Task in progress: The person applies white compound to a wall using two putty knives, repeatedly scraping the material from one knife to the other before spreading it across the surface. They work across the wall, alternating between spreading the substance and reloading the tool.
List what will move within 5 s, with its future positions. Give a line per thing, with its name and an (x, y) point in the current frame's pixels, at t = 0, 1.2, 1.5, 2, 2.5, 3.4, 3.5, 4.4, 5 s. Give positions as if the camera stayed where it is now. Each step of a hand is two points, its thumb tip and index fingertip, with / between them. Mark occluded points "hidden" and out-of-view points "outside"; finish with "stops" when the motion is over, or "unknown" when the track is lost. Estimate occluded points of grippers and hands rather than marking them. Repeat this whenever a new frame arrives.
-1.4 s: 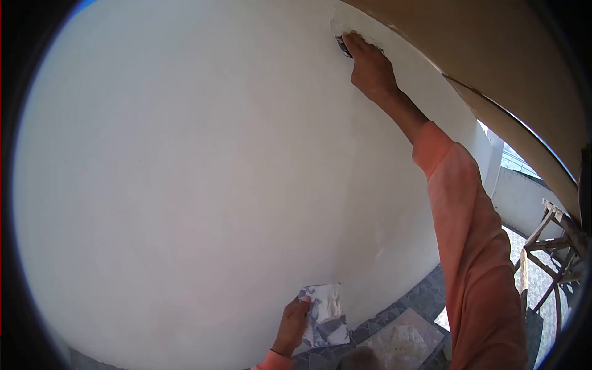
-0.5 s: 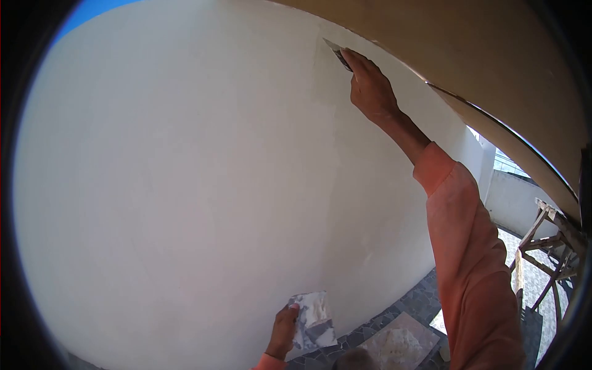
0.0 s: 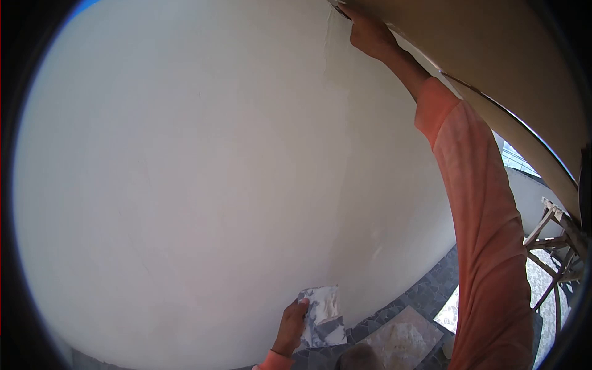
putty knife with black grip: (340, 9) (349, 189) (354, 305) (343, 312) (361, 311) (368, 91) (365, 95) (354, 190) (360, 261)
right hand: (358, 24)/(338, 4) (362, 201)/(348, 182) (371, 303)/(350, 301) (356, 316)/(338, 315) (376, 298)/(356, 304) (387, 99)/(367, 82) (386, 108)/(366, 89) (351, 202)/(345, 184) (368, 271)/(359, 253)

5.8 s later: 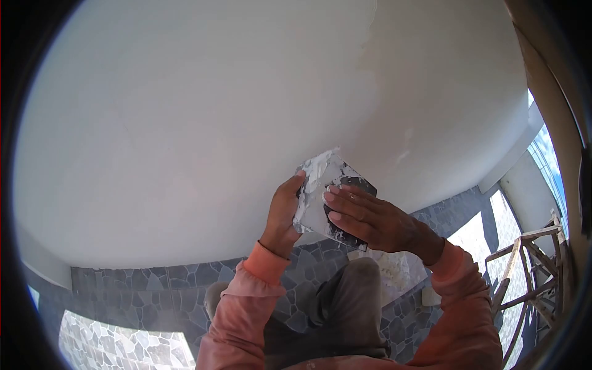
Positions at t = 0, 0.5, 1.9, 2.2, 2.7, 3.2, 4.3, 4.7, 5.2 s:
putty knife with black grip: (337, 205) (379, 182) (365, 203) (369, 199) (378, 203) (370, 203) (373, 164) (355, 185) (369, 185)
grey compound-smeared putty knife: (319, 180) (325, 194) (349, 179) (355, 181) (363, 182) (356, 178) (321, 183) (317, 187) (314, 183)
left hand: (301, 171)/(323, 169) (299, 173)/(316, 173) (337, 195)/(336, 176) (346, 201)/(349, 176) (342, 218)/(366, 182) (329, 200)/(354, 178) (301, 173)/(317, 166) (297, 173)/(310, 165) (297, 173)/(305, 164)
right hand: (348, 226)/(331, 215) (395, 193)/(373, 181) (374, 198)/(371, 195) (379, 192)/(376, 195) (393, 191)/(386, 182) (386, 189)/(377, 181) (376, 187)/(375, 150) (365, 203)/(349, 184) (380, 200)/(364, 188)

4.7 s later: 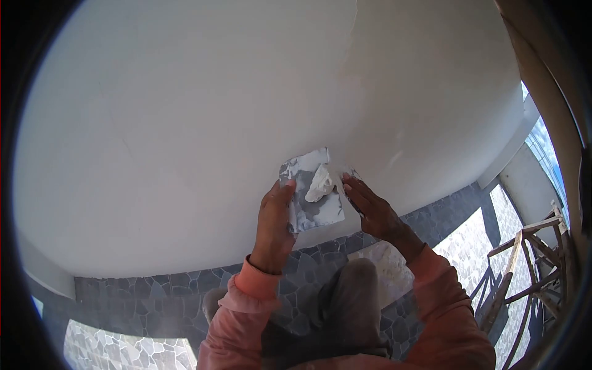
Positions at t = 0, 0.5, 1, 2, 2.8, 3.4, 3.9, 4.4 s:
putty knife with black grip: (350, 188) (361, 187) (362, 202) hidden hidden hidden hidden hidden
right hand: (360, 205)/(343, 187) (373, 202)/(356, 191) (385, 199)/(363, 199) unknown

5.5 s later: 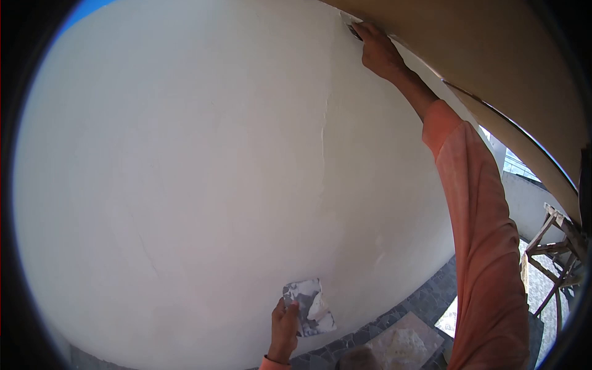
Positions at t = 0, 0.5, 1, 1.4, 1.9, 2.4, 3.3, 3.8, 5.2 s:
putty knife with black grip: (354, 29) (349, 70) (341, 139) (348, 63) (344, 20) (335, 96) (369, 150) (340, 229) (333, 163)
right hand: (369, 43)/(352, 24) (362, 85)/(347, 62) (347, 153)/(334, 131) (363, 78)/(351, 56) (358, 34)/(345, 16) (348, 111)/(335, 88) (374, 173)/(374, 145) (344, 238)/(338, 222) (341, 176)/(331, 155)

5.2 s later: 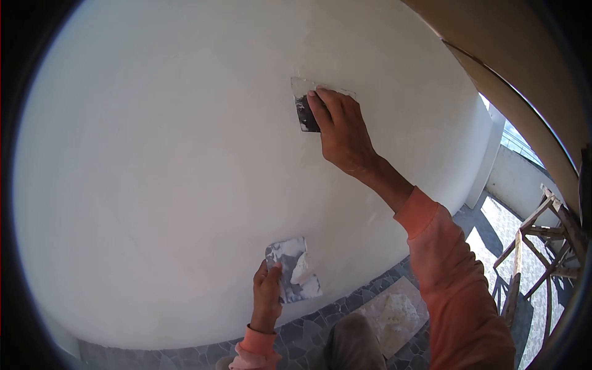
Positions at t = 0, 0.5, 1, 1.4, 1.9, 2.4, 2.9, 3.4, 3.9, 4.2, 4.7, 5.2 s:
putty knife with black grip: (314, 105) (333, 233) (318, 273) (355, 257) (328, 270) (363, 75) (330, 99) (337, 74) (344, 58) (324, 66) (344, 54) (322, 75)
right hand: (325, 120)/(313, 96) (346, 238)/(330, 226) (327, 281)/(308, 273) (368, 258)/(344, 254) (348, 269)/(323, 276) (383, 94)/(368, 73) (336, 114)/(327, 89) (341, 98)/(343, 73) (354, 81)/(350, 54) (332, 85)/(331, 59) (352, 78)/(351, 48) (339, 91)/(328, 65)

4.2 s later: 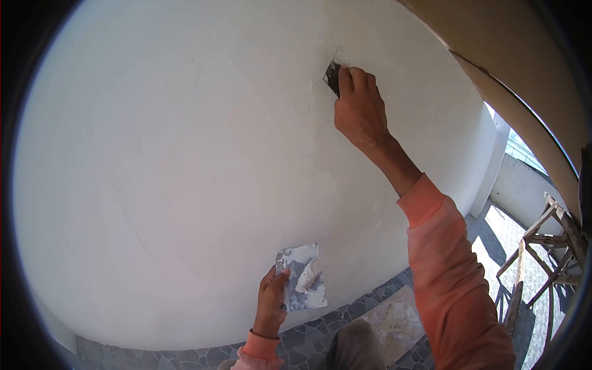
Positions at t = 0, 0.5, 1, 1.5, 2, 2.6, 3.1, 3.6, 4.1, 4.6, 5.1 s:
putty knife with black grip: (337, 76) (357, 64) (336, 85) (361, 61) (338, 184) (347, 85) (327, 193) (366, 205) (335, 202) (367, 227) (341, 238)
right hand: (345, 94)/(344, 69) (364, 88)/(364, 59) (352, 101)/(342, 75) (372, 81)/(362, 54) (343, 194)/(334, 175) (358, 108)/(352, 80) (334, 201)/(326, 184) (369, 219)/(364, 205) (342, 211)/(341, 193) (363, 237)/(370, 216) (350, 245)/(347, 226)

